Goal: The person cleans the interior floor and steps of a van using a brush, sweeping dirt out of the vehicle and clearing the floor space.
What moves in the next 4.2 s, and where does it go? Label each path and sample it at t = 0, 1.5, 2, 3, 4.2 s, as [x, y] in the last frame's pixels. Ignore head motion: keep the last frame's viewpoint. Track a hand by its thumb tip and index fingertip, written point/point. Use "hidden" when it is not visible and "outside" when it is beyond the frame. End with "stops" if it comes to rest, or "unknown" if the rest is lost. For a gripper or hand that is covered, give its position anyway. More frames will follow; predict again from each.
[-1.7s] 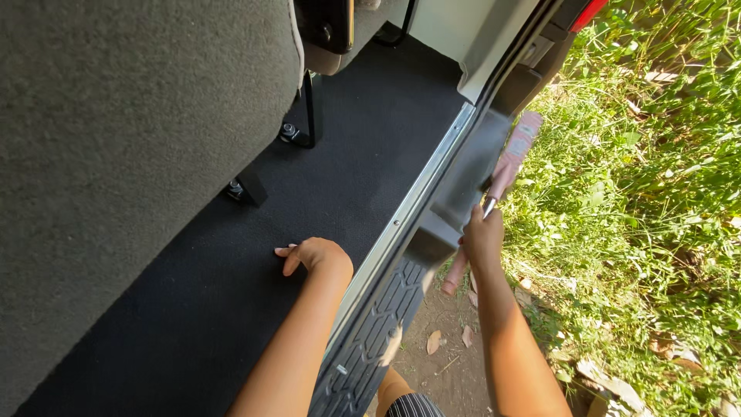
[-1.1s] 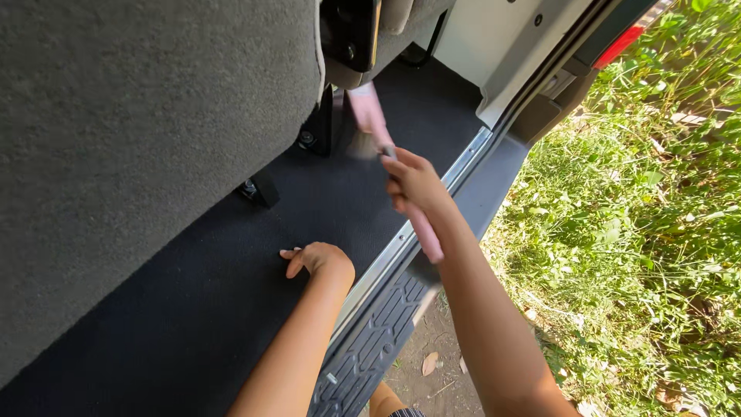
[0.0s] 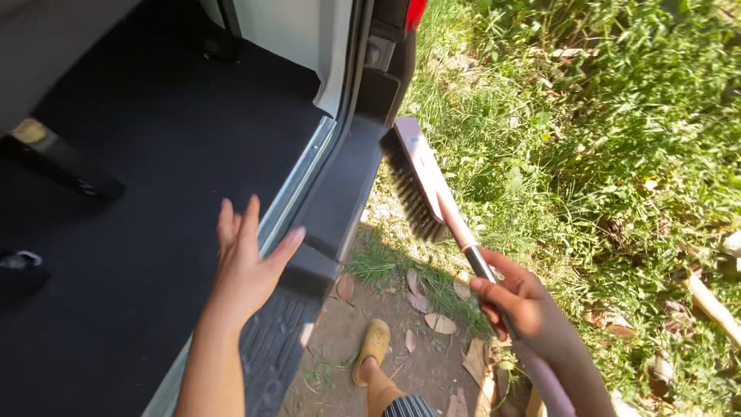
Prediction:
pink hand brush with metal shaft: [456, 225] [292, 11] [279, 10] [379, 70] [212, 113]
left hand: [299, 236]/[252, 201] [346, 170]/[302, 155] [349, 160]/[307, 144] [381, 88]/[374, 101] [161, 59]/[180, 66]
right hand: [475, 281]/[470, 252] [308, 26]/[301, 19] [308, 40]/[298, 20] [475, 94]/[445, 69] [394, 155]/[373, 140]

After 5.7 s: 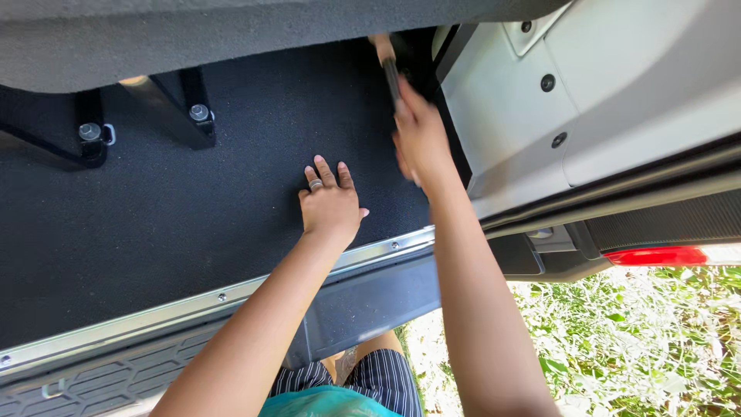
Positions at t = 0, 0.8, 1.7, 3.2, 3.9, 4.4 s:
pink hand brush with metal shaft: [384, 51] [422, 195] [327, 110] [351, 180] [343, 207] [448, 238]
left hand: [363, 212]/[340, 165] [366, 220]/[346, 176] [352, 147]/[348, 154] [330, 213]/[329, 206] [318, 253]/[316, 240] [474, 296]/[472, 283]
right hand: [399, 105]/[396, 79] [450, 275]/[445, 234] [409, 294]/[422, 236] [455, 323]/[446, 292] [444, 328]/[432, 298] [483, 354]/[480, 315]

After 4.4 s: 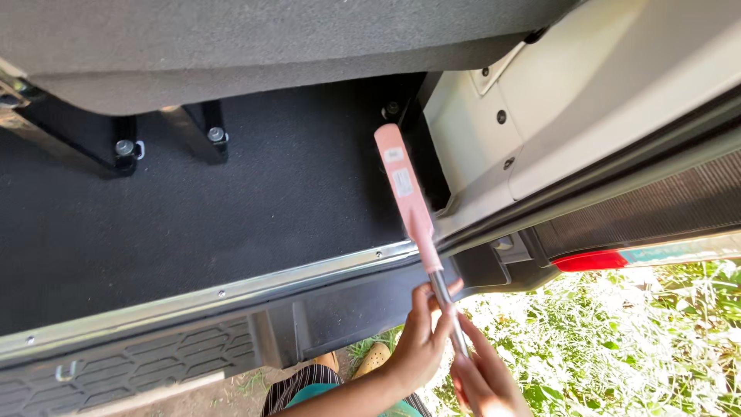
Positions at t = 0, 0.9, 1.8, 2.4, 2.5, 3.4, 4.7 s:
pink hand brush with metal shaft: [426, 249] [416, 98] [425, 268] [429, 256] [419, 242] [354, 261] [328, 255]
left hand: [447, 304]/[447, 292] [359, 215]/[359, 193] [349, 201]/[341, 187] [405, 218]/[391, 251] [426, 246]/[417, 253] [310, 202]/[310, 184] [306, 195]/[310, 180]
right hand: [459, 363]/[460, 325] [425, 150]/[430, 126] [489, 384]/[479, 341] [429, 368]/[441, 321] [393, 353]/[412, 305] [348, 341]/[335, 350] [314, 335]/[343, 294]

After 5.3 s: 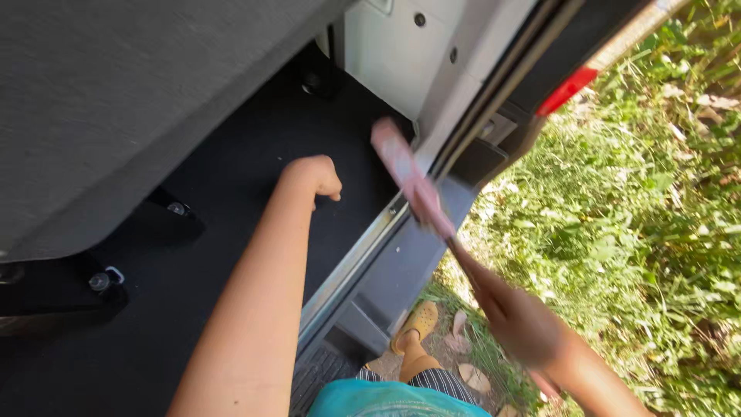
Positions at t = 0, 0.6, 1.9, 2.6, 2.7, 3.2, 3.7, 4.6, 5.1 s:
pink hand brush with metal shaft: [434, 214] [463, 270] [446, 293] [428, 300] [439, 226] [409, 149] [404, 218] [434, 173] [455, 260]
left hand: [333, 196]/[323, 186] [332, 201]/[324, 186] [315, 196]/[314, 193] [323, 200]/[304, 184] [336, 213]/[311, 192] [330, 258]/[301, 240] [334, 243]/[301, 228] [439, 257]/[405, 253] [481, 260]/[443, 249]
right hand: [472, 291]/[458, 246] [502, 343]/[493, 291] [534, 358]/[512, 316] [516, 314]/[485, 298] [509, 262]/[482, 242] [456, 190]/[432, 173] [481, 212]/[440, 199] [489, 159]/[476, 184] [522, 238]/[519, 257]

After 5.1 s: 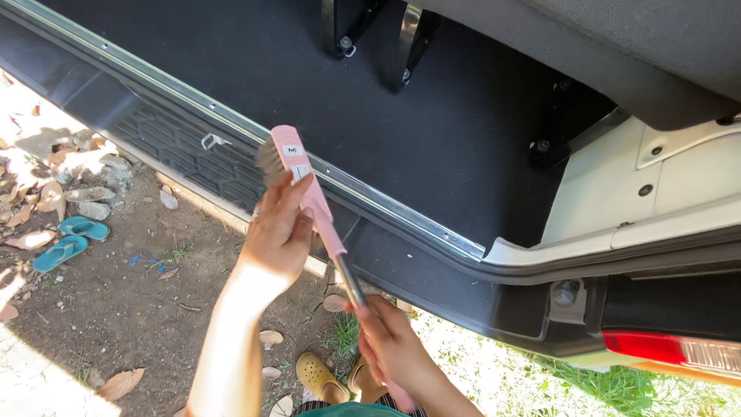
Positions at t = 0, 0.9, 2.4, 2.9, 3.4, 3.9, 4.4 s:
pink hand brush with metal shaft: [329, 235] [347, 264] [247, 227] [288, 224] [498, 72] [415, 137] [319, 190]
left hand: [305, 213]/[310, 176] [287, 239]/[287, 198] [198, 266]/[192, 227] [305, 197]/[303, 159] [330, 156]/[324, 121] [321, 153]/[317, 115] [365, 228]/[338, 259]
right hand: [366, 309]/[352, 319] [391, 374]/[387, 352] [289, 304]/[297, 280] [348, 301]/[344, 259] [497, 106]/[486, 107] [433, 191]/[407, 205] [361, 246]/[350, 259]

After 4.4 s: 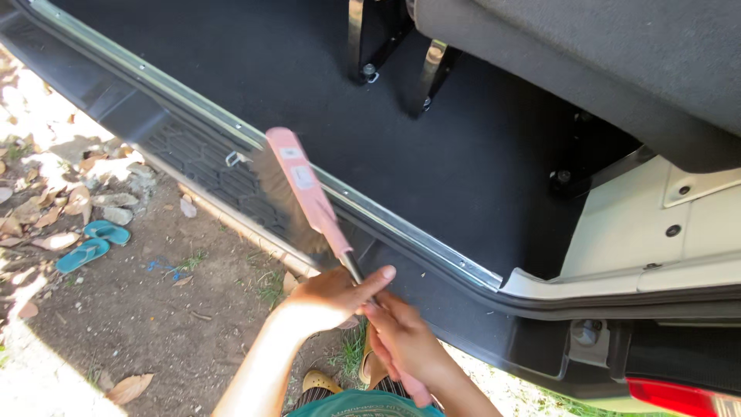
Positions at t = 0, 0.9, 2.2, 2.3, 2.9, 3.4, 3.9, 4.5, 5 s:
pink hand brush with metal shaft: [335, 236] [390, 167] [309, 229] [349, 195] [252, 220] [247, 231] [162, 211] [426, 248] [238, 160]
left hand: [379, 281]/[350, 310] [241, 313]/[229, 302] [299, 269]/[303, 248] [337, 228]/[339, 216] [238, 256]/[233, 233] [243, 279]/[232, 255] [177, 239]/[168, 228] [431, 285]/[440, 275] [308, 308]/[315, 290]
right hand: [375, 299]/[361, 311] [401, 232]/[394, 219] [446, 242]/[441, 231] [447, 234]/[440, 224] [449, 240]/[443, 235] [450, 244]/[444, 240] [450, 244]/[445, 240] [486, 304]/[472, 276] [286, 183]/[268, 162]

